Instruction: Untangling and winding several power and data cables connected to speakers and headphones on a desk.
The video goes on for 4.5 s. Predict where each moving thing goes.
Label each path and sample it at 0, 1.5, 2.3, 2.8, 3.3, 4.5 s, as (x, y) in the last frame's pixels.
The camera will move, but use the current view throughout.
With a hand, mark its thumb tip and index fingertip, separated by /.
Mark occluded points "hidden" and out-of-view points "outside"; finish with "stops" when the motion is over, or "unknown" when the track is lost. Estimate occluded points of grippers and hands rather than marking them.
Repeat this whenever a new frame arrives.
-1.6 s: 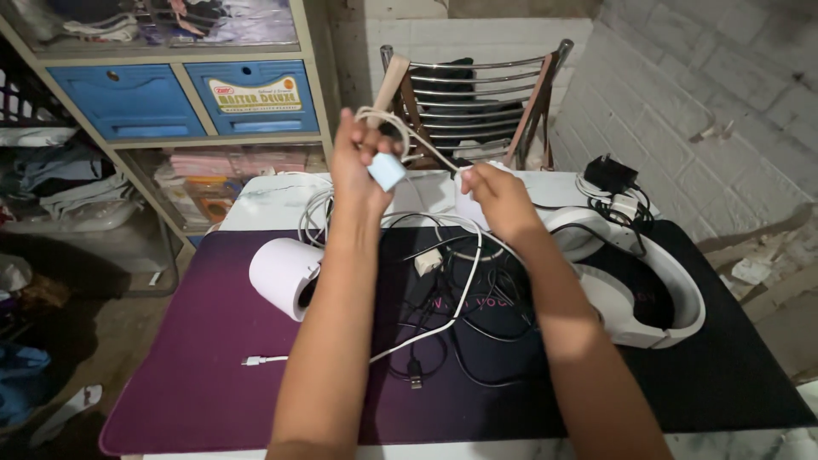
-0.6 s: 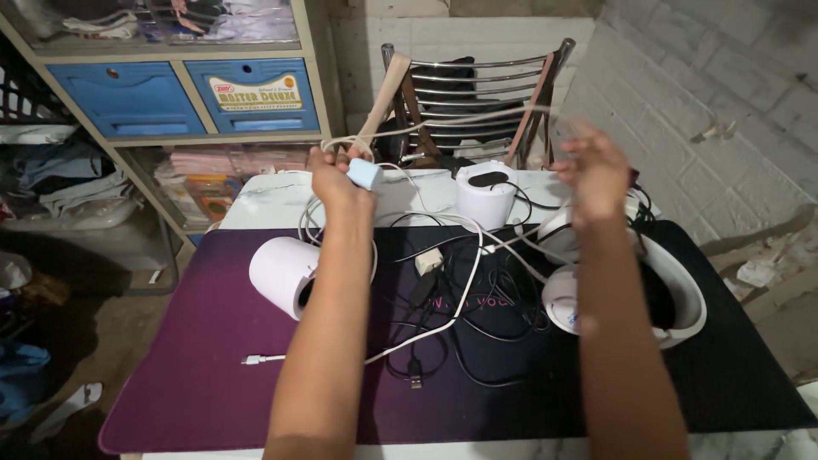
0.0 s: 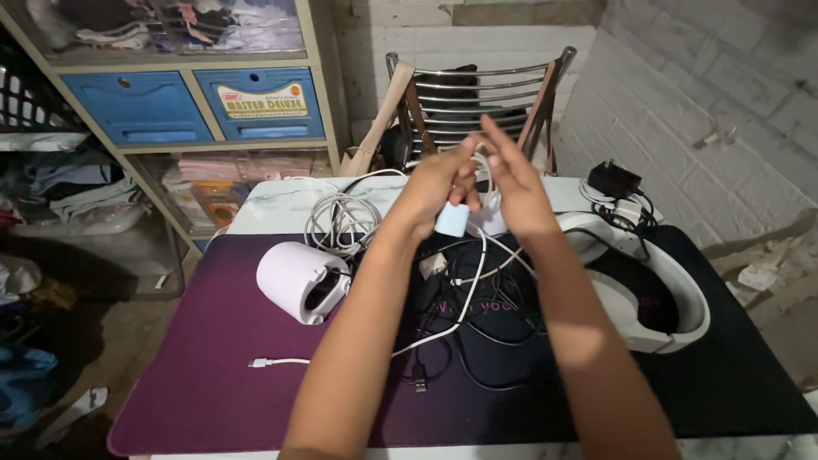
light blue charger with white cable: (455, 215) (449, 216) (442, 217) (452, 230) (454, 228) (458, 234)
left hand: (469, 139)/(464, 178) (479, 143)/(478, 188) (463, 138)/(454, 177) (458, 158)/(470, 182) (476, 153)/(474, 187) (483, 157)/(486, 192)
right hand: (492, 155)/(486, 123) (489, 156)/(492, 167) (480, 161)/(480, 174) (492, 152)/(473, 179) (536, 142)/(485, 186) (516, 148)/(486, 185)

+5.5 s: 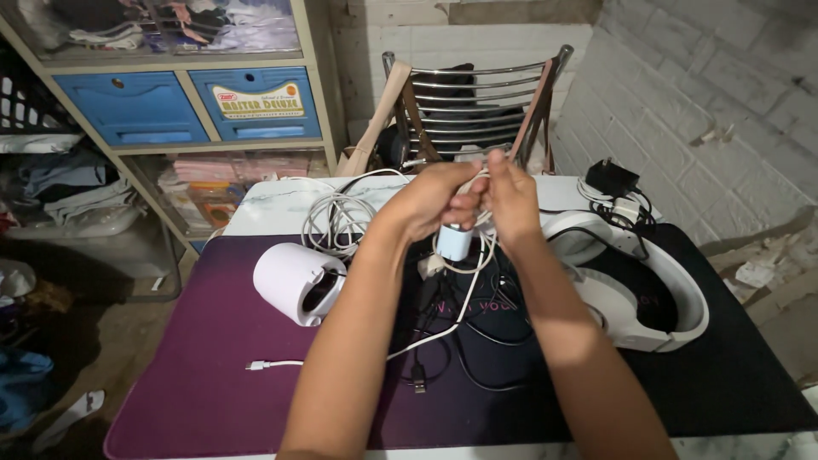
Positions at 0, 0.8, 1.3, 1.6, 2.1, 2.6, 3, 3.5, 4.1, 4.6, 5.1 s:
light blue charger with white cable: (456, 236) (445, 230) (453, 178) (418, 165) (431, 234) (441, 221) (449, 224) (449, 222) (446, 182) (432, 131) (448, 234)
left hand: (476, 160)/(477, 190) (459, 151)/(453, 177) (419, 119)/(434, 123) (400, 110)/(405, 106) (466, 163)/(470, 191) (451, 138)/(443, 169) (465, 138)/(462, 170) (455, 135)/(449, 168) (403, 115)/(415, 138) (432, 125)/(437, 138) (476, 150)/(474, 196)
right hand: (500, 154)/(483, 180) (478, 169)/(471, 177) (452, 203)/(453, 203) (437, 224)/(429, 227) (484, 165)/(488, 168) (481, 162)/(473, 160) (483, 162)/(477, 174) (474, 169)/(472, 177) (473, 194)/(464, 179) (444, 201)/(449, 200) (480, 170)/(490, 166)

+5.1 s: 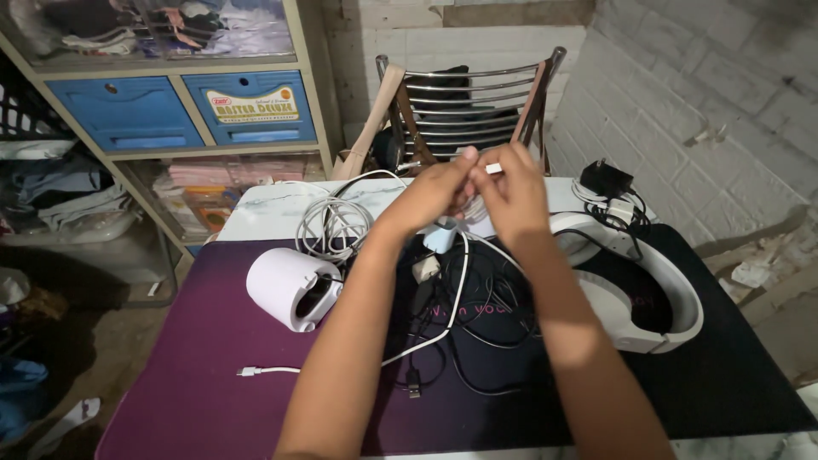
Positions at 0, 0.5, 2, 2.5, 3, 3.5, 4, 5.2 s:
light blue charger with white cable: (442, 234) (449, 229) (520, 172) (567, 180) (575, 200) (593, 195) (594, 193) (584, 205)
black power adapter: (606, 179) (606, 179) (606, 179) (606, 179) (631, 163) (662, 145) (663, 150) (621, 174)
left hand: (469, 151)/(468, 196) (460, 157)/(463, 182) (515, 146)/(512, 163) (563, 165)/(558, 170) (546, 209)/(549, 205) (587, 183)/(587, 189) (573, 179)/(570, 172) (603, 183)/(579, 161)
right hand: (474, 170)/(483, 166) (470, 170)/(459, 161) (576, 133)/(575, 124) (613, 163)/(625, 154) (597, 192)/(624, 179) (641, 166)/(653, 170) (651, 169)/(653, 175) (602, 190)/(619, 181)

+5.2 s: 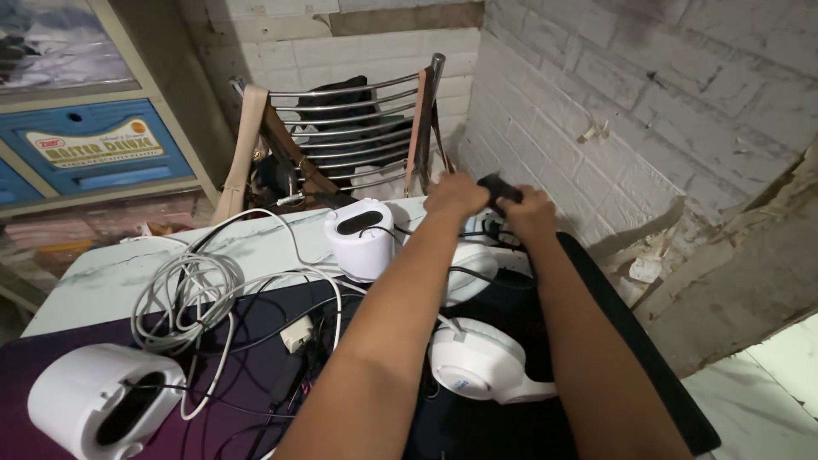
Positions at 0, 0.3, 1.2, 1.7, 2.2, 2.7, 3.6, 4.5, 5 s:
light blue charger with white cable: (476, 224) (480, 222) (447, 242) stops
black power adapter: (500, 192) (498, 192) (483, 200) (442, 260) stops
long white data cable: (339, 302) (339, 302) (339, 302) (339, 302) (339, 302) (339, 302) (263, 370) (309, 391) (317, 446)
white speaker: (106, 399) (106, 399) (106, 399) (106, 399) (106, 399) (106, 399) (106, 399) (106, 399) (126, 399)
thin black USB cable: (256, 424) (256, 424) (256, 424) (256, 424) (256, 424) (256, 424) (246, 439) outside outside
left hand: (493, 198)/(470, 174) (477, 202)/(466, 199) (432, 129)/(434, 122) (334, 306)/(321, 241) (124, 295)/(129, 273) (300, 321)/(296, 300) (263, 321)/(265, 299) (289, 355)/(309, 307) (161, 344)/(146, 313)
right hand: (499, 200)/(515, 188) (501, 193)/(518, 183) (509, 166)/(502, 163) (338, 295)/(340, 245) (311, 317)/(310, 309) (398, 280)/(393, 283) (382, 294)/(390, 280) (350, 305)/(347, 301) (323, 377)/(319, 349)

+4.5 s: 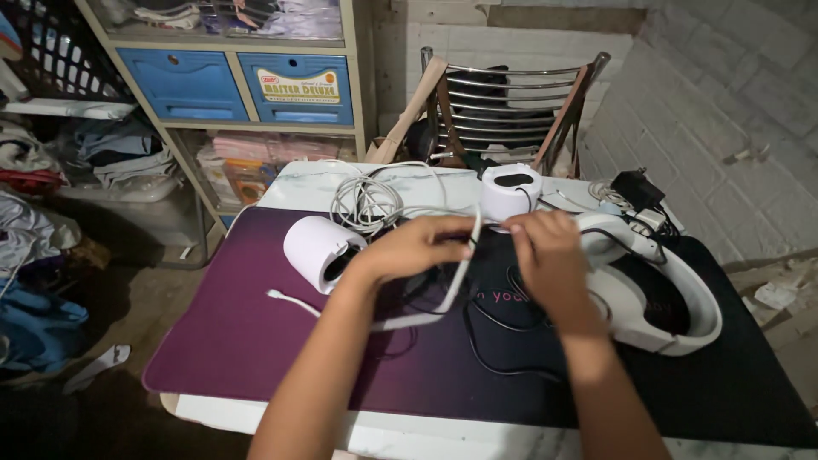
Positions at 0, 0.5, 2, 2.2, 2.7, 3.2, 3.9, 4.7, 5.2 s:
long white data cable: (454, 291) (451, 333) (500, 301) (486, 321) (487, 318) (476, 299) (476, 248) (520, 115) (492, 154)
thin black USB cable: (399, 326) (420, 329) stops
left hand: (463, 252)/(480, 224) (365, 226)/(356, 204) (491, 324)/(483, 314) (443, 279)/(441, 272) (460, 323)/(460, 312) (510, 282)/(503, 273) (503, 215)/(511, 195) (409, 139)/(419, 159) (479, 167)/(489, 178)
right hand: (513, 229)/(510, 227) (465, 286)/(466, 264) (529, 226)/(523, 224) (531, 226)/(527, 224) (507, 249)/(497, 241) (528, 247)/(510, 234) (520, 191)/(530, 194) (622, 120)/(634, 134) (494, 155)/(496, 119)

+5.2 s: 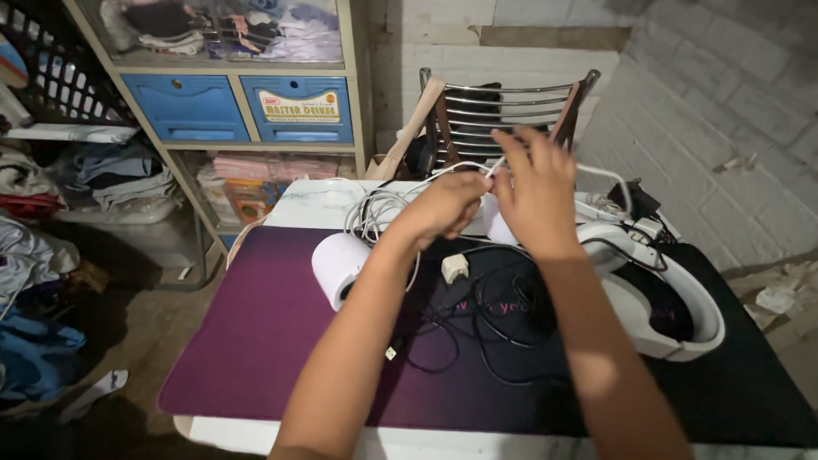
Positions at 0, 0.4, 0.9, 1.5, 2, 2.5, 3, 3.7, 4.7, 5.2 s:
long white data cable: (496, 169) (467, 118) (470, 134) (498, 172) (424, 141) (470, 168) (423, 121) (463, 158) (439, 122) (460, 167)
left hand: (483, 182)/(493, 191) (425, 87)/(443, 95) (476, 122)/(487, 124) (485, 144)/(469, 177) (377, 93)/(390, 74) (496, 162)/(472, 210) (385, 101)/(395, 128) (502, 162)/(480, 191) (459, 118)/(474, 112) (504, 173)/(471, 198)
right hand: (498, 170)/(499, 136) (494, 153)/(495, 172) (467, 185)/(488, 185) (517, 151)/(522, 177) (475, 189)/(478, 203) (486, 190)/(491, 183) (505, 157)/(509, 186) (496, 186)/(495, 181) (474, 189)/(478, 207) (499, 196)/(499, 184)

